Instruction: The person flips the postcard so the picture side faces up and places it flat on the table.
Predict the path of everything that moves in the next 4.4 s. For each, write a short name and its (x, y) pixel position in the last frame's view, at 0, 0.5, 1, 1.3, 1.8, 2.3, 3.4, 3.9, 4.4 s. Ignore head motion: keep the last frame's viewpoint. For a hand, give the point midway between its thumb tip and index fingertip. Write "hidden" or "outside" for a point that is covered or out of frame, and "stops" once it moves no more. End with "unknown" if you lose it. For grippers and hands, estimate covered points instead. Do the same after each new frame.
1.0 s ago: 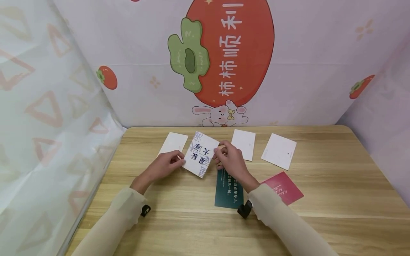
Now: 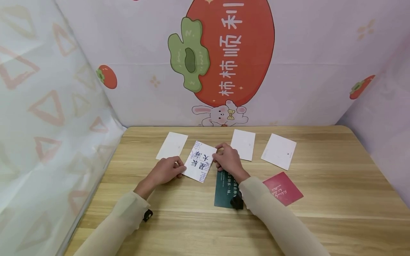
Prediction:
left hand: (183, 170) (182, 170) (182, 171) (183, 167) (191, 159) (203, 155) (223, 145) (229, 140) (235, 137)
right hand: (214, 152) (214, 153) (215, 153) (214, 153) (216, 152) (221, 161) (243, 157) (245, 154) (245, 154)

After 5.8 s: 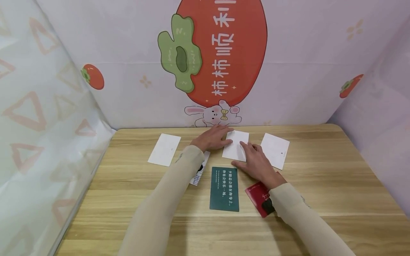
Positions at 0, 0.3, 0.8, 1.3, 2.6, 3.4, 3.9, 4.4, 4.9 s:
blue postcard with white back: (236, 146) (236, 146) (236, 145) (236, 145) (231, 144) (233, 138) (234, 139) stops
left hand: (233, 136) (232, 136) (229, 133) (225, 132) (214, 137) (213, 131) (215, 131) (214, 132) (213, 134)
right hand: (238, 153) (239, 152) (239, 150) (242, 151) (248, 151) (254, 143) (255, 142) (253, 142) (250, 142)

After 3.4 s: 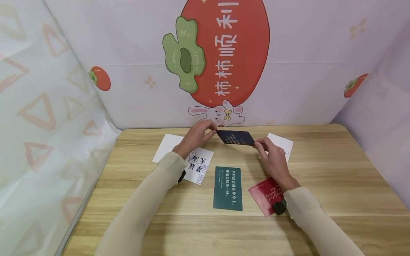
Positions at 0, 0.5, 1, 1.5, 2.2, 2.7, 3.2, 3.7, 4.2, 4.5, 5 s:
left hand: (217, 131) (218, 130) (217, 132) (217, 134) (216, 136) (216, 133) (223, 139) (235, 150) (250, 155) (256, 157) (260, 157)
right hand: (257, 143) (258, 142) (256, 141) (253, 142) (251, 142) (252, 141) (253, 147) (262, 154) (278, 150) (285, 149) (288, 150)

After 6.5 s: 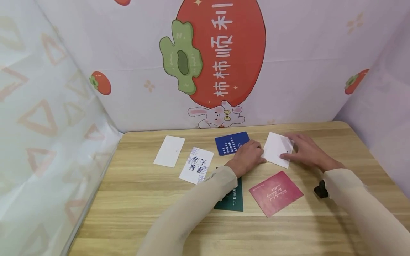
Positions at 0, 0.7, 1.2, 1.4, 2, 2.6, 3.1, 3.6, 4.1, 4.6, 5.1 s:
green postcard with four text lines and white back: (278, 150) (278, 151) (278, 150) (279, 151) (280, 152) (279, 153) (279, 151) (282, 148) (282, 144) (284, 143) (281, 149)
left hand: (265, 158) (265, 159) (264, 159) (264, 158) (265, 157) (264, 156) (263, 159) (267, 159) (266, 152) (265, 143) (263, 146)
right hand: (284, 145) (283, 141) (286, 139) (291, 139) (296, 148) (295, 151) (297, 149) (302, 142) (305, 137) (306, 136) (300, 140)

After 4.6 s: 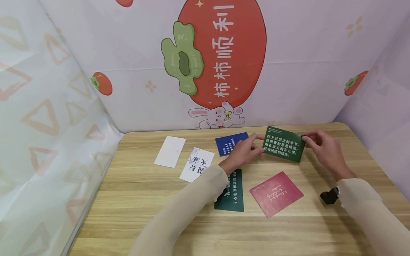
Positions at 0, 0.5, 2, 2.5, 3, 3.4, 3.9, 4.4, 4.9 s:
green postcard with four text lines and white back: (284, 144) (282, 149) (279, 152) stops
left hand: (266, 144) (264, 147) (219, 147) (206, 149) (197, 152) (191, 153) (183, 154) (174, 156) (167, 156)
right hand: (306, 137) (301, 141) (254, 147) (238, 147) (224, 147) (215, 146) (203, 145) (195, 146) (189, 144)

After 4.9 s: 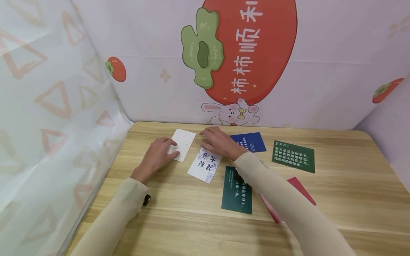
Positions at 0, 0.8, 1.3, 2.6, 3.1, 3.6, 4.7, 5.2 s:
left hand: (176, 150) (170, 151) (170, 153) (171, 151) (172, 151) (169, 151) (166, 153) (164, 155)
right hand: (201, 140) (190, 141) (189, 141) (187, 140) (186, 140) (186, 140) (193, 141) (191, 138)

